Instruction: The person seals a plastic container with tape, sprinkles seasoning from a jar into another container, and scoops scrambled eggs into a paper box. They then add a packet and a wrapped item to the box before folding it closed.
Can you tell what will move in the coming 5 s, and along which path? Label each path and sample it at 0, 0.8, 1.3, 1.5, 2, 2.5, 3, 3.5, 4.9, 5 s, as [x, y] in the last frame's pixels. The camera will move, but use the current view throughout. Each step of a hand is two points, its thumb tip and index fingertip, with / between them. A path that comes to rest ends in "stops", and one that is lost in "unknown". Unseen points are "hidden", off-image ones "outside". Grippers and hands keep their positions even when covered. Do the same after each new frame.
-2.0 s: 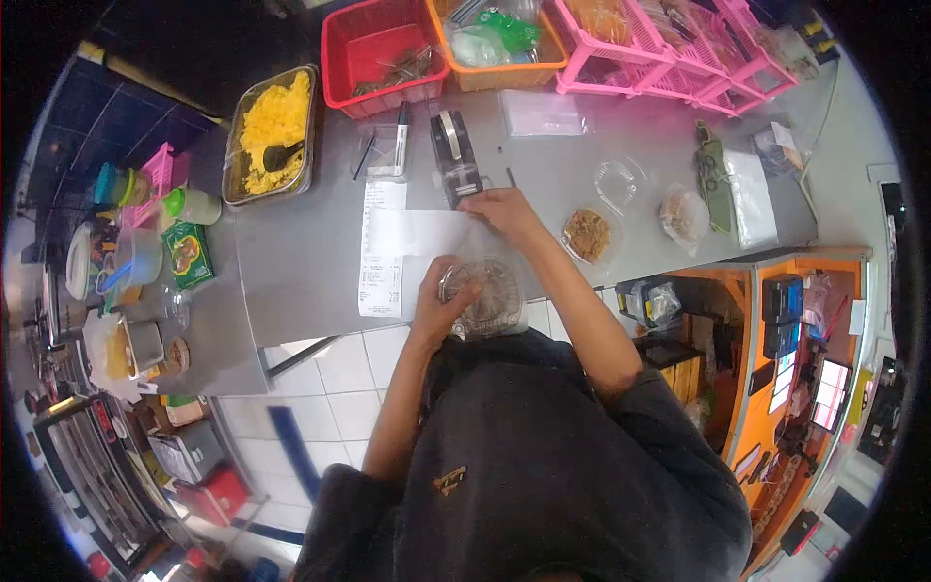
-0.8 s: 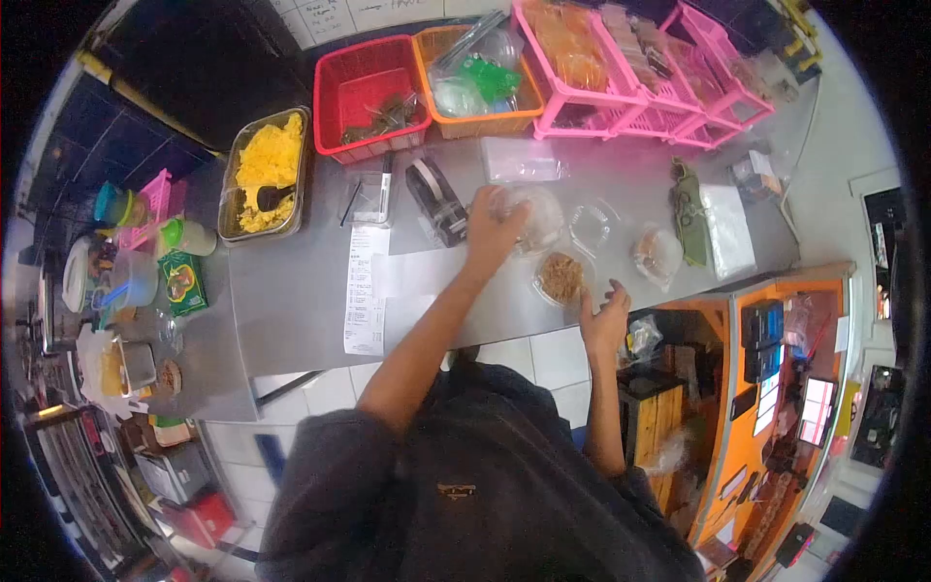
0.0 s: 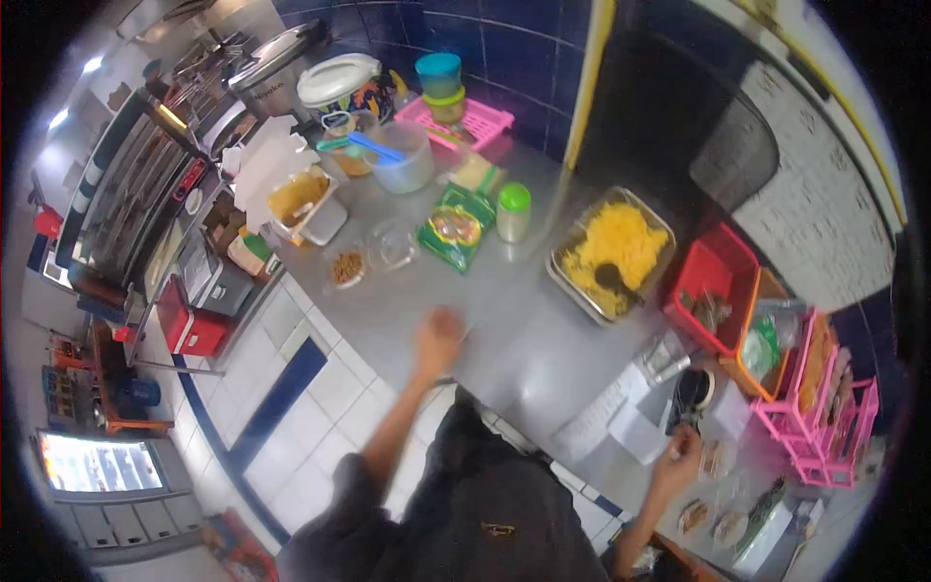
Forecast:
clear plastic clamshell container with brown food: [348, 268] [364, 282] [395, 324] [427, 322] [469, 324] stops
teal seasoning jar: [439, 83] [437, 80] [437, 106] [508, 247] [555, 372] [559, 378] stops
round teal jar lid: [438, 65] [432, 63] [440, 89] [519, 230] [562, 368] [567, 376] [549, 324] stops
left hand: [453, 320]/[452, 316] [348, 297]/[345, 297] [377, 337]/[376, 339] [410, 337]/[409, 339] [481, 396]/[479, 381] [558, 405]/[585, 339] [558, 341]/[553, 311] [517, 332]/[517, 315] [486, 245]/[489, 251] [465, 185]/[464, 188]
right hand: [680, 431]/[685, 423] [419, 76]/[443, 43] [418, 105]/[439, 55] [490, 243]/[527, 179] [551, 371]/[608, 363] [569, 374]/[600, 384] [622, 392]/[624, 395] [638, 403]/[635, 403] [662, 384]/[656, 393] [663, 386]/[658, 394]

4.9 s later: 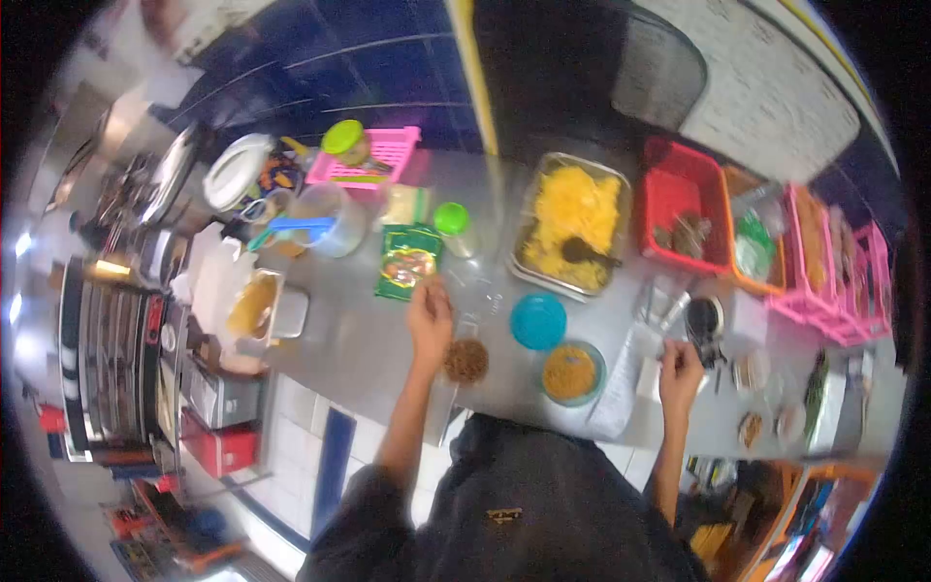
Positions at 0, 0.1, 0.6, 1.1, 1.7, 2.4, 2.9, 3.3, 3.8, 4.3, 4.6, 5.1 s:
lime green measuring spoon: [358, 179] [358, 179] [358, 179] [369, 173] [385, 165] [388, 147] [390, 132] [618, 332] [607, 388] [622, 395] [622, 396] [510, 374]
left hand: [442, 285]/[448, 288] [396, 234]/[397, 235] [380, 173]/[377, 170] [377, 181]/[378, 177] [376, 168]/[375, 161] [390, 168]/[385, 167] [383, 126]/[386, 119] [614, 340]/[620, 316] [545, 366]/[549, 349] [540, 366]/[542, 350] [518, 370]/[527, 360] [391, 363]/[400, 360]
right hand: [669, 339]/[667, 349] [671, 342]/[669, 350] [670, 410]/[668, 416] [674, 412]/[670, 420] [650, 386]/[649, 389] [645, 419]/[645, 424] [617, 360]/[620, 358] [581, 355]/[587, 343] [609, 386]/[610, 383] [632, 394]/[625, 390] [637, 395]/[628, 392] [511, 374]/[510, 371]

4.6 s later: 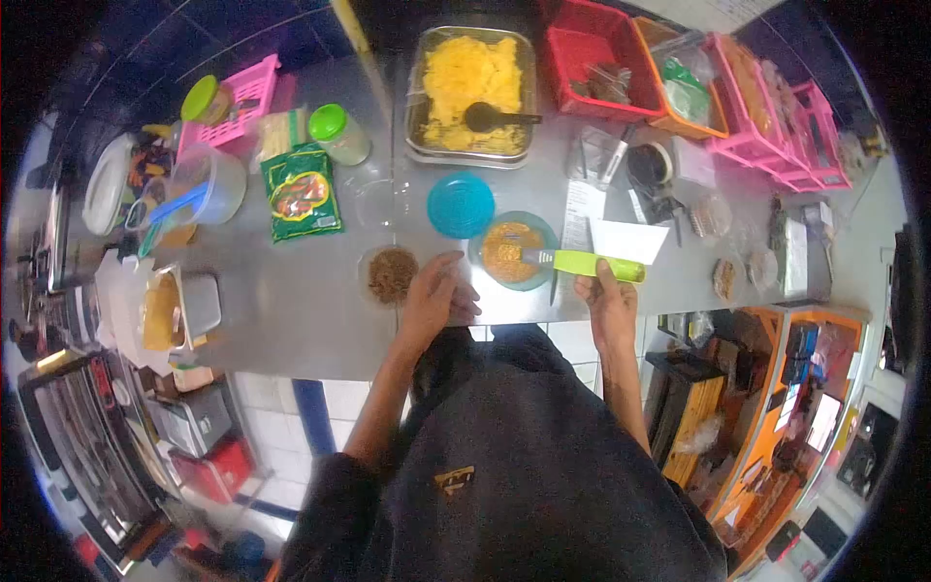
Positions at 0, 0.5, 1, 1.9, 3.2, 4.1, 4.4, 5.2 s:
clear plastic clamshell container with brown food: [390, 274] [390, 274] [390, 274] [390, 274] [388, 280] [589, 284] [649, 272] [655, 263]
teal seasoning jar: [516, 250] [516, 250] [516, 250] [515, 224] stops
lime green measuring spoon: [585, 263] [443, 273] [431, 324] [294, 284] [288, 292] stops
left hand: [454, 266]/[461, 252] [312, 310]/[321, 301] [322, 308]/[325, 300] [284, 310]/[273, 294] [370, 305]/[376, 306] [585, 289]/[565, 248] [657, 268]/[638, 250] [668, 253]/[650, 239]
right hand: [603, 258]/[590, 258] [446, 273]/[444, 269] [443, 339]/[438, 325] [493, 249]/[529, 200] [418, 294]/[427, 284] [629, 310]/[635, 306] [694, 207]/[693, 200] [690, 264]/[687, 263]

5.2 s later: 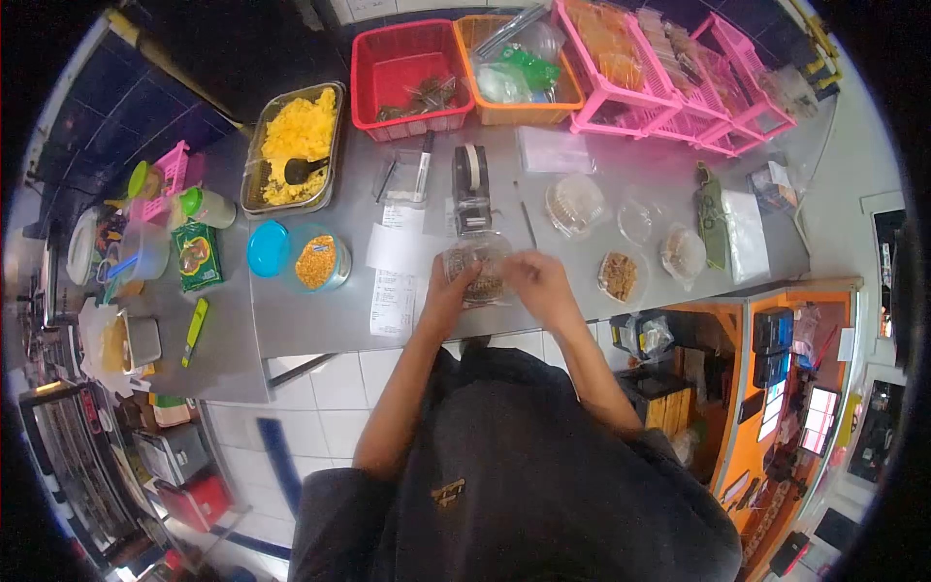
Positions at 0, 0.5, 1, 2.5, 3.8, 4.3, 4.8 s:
clear plastic clamshell container with brown food: [477, 274] [483, 271] [482, 270] [491, 306] [563, 273] [560, 275] [587, 280]
left hand: [476, 258]/[468, 248] [475, 259]/[468, 247] [467, 253]/[462, 250] [487, 307]/[476, 284] [564, 272]/[548, 251] [548, 282]/[521, 255] [487, 311]/[490, 303]
right hand: [497, 266]/[501, 265] [495, 337]/[501, 335] [495, 297]/[497, 281] [476, 226]/[473, 232] [648, 301]/[648, 300] [652, 257]/[645, 255] [637, 254]/[643, 245]

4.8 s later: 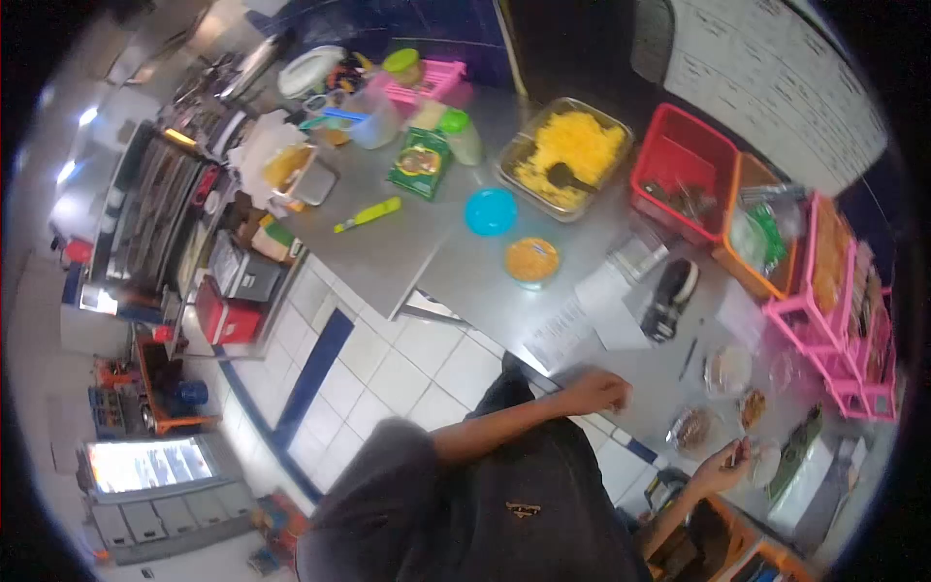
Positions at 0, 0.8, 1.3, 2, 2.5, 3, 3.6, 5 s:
white paper takeout box: [258, 172] [264, 182] [268, 204] [257, 258] [390, 258] [423, 248] stops
left hand: [620, 398]/[624, 395] [281, 201]/[286, 206] [282, 230]/[286, 230] [273, 301]/[275, 293] [393, 307]/[393, 293] [405, 284]/[402, 290] [521, 182]/[524, 186] [517, 180]/[522, 185]
right hand: [738, 440]/[746, 437] [342, 249]/[343, 241] [342, 227]/[344, 216] [555, 325]/[563, 315] [569, 177]/[574, 172] [563, 174]/[568, 171] [563, 172]/[563, 148] [548, 171]/[556, 154]

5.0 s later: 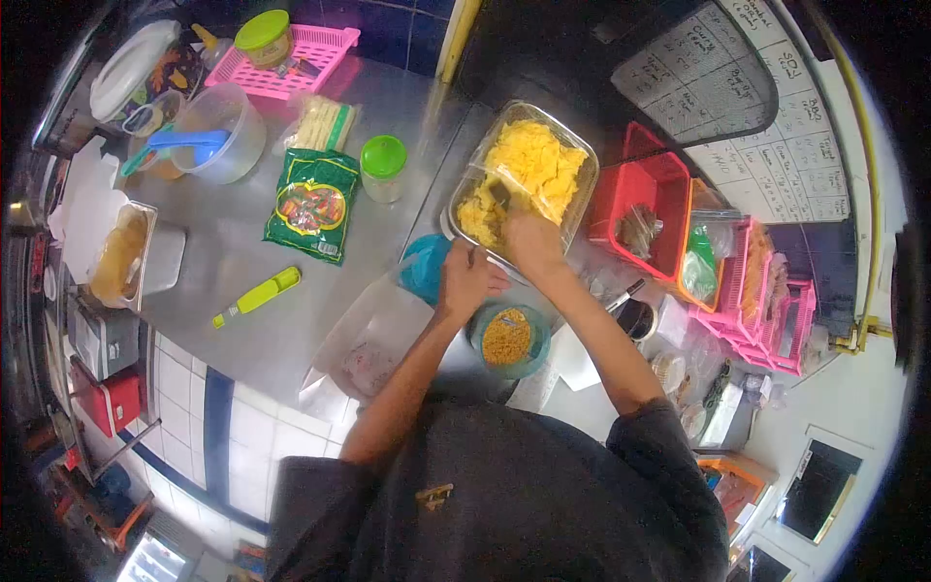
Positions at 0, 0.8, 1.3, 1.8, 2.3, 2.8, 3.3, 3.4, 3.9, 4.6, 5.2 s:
white paper takeout box: [367, 349] [367, 349] [367, 349] [367, 349] [367, 349] [367, 349] [367, 349] [367, 349] [367, 349] [379, 355] [392, 348]
black serving scoop: [500, 194] [477, 214] [525, 224] [479, 212] [476, 213] [472, 210] [476, 210] [475, 211] [497, 245] [406, 331] [521, 233]
scoopful of scrambled eggs: hidden [466, 223] [508, 226] [467, 216] [464, 212] [462, 215] [465, 215] [465, 214] [488, 244] [393, 346] [423, 346]
left hand: [482, 243]/[483, 245] [481, 243]/[480, 249] [470, 238]/[466, 241] [470, 236]/[466, 239] [471, 238]/[475, 238] [469, 237]/[472, 240] [470, 237]/[472, 240] [470, 238]/[471, 241] [440, 316]/[442, 319] [341, 381]/[353, 389] [403, 360]/[406, 373]
right hand: [511, 218]/[521, 195] [492, 224]/[497, 219] [530, 230]/[533, 231] [490, 222]/[499, 224] [459, 223]/[494, 221] [472, 214]/[489, 216] [470, 218]/[495, 214] [470, 218]/[493, 218] [499, 242]/[504, 257] [434, 358]/[409, 330] [599, 225]/[596, 213]

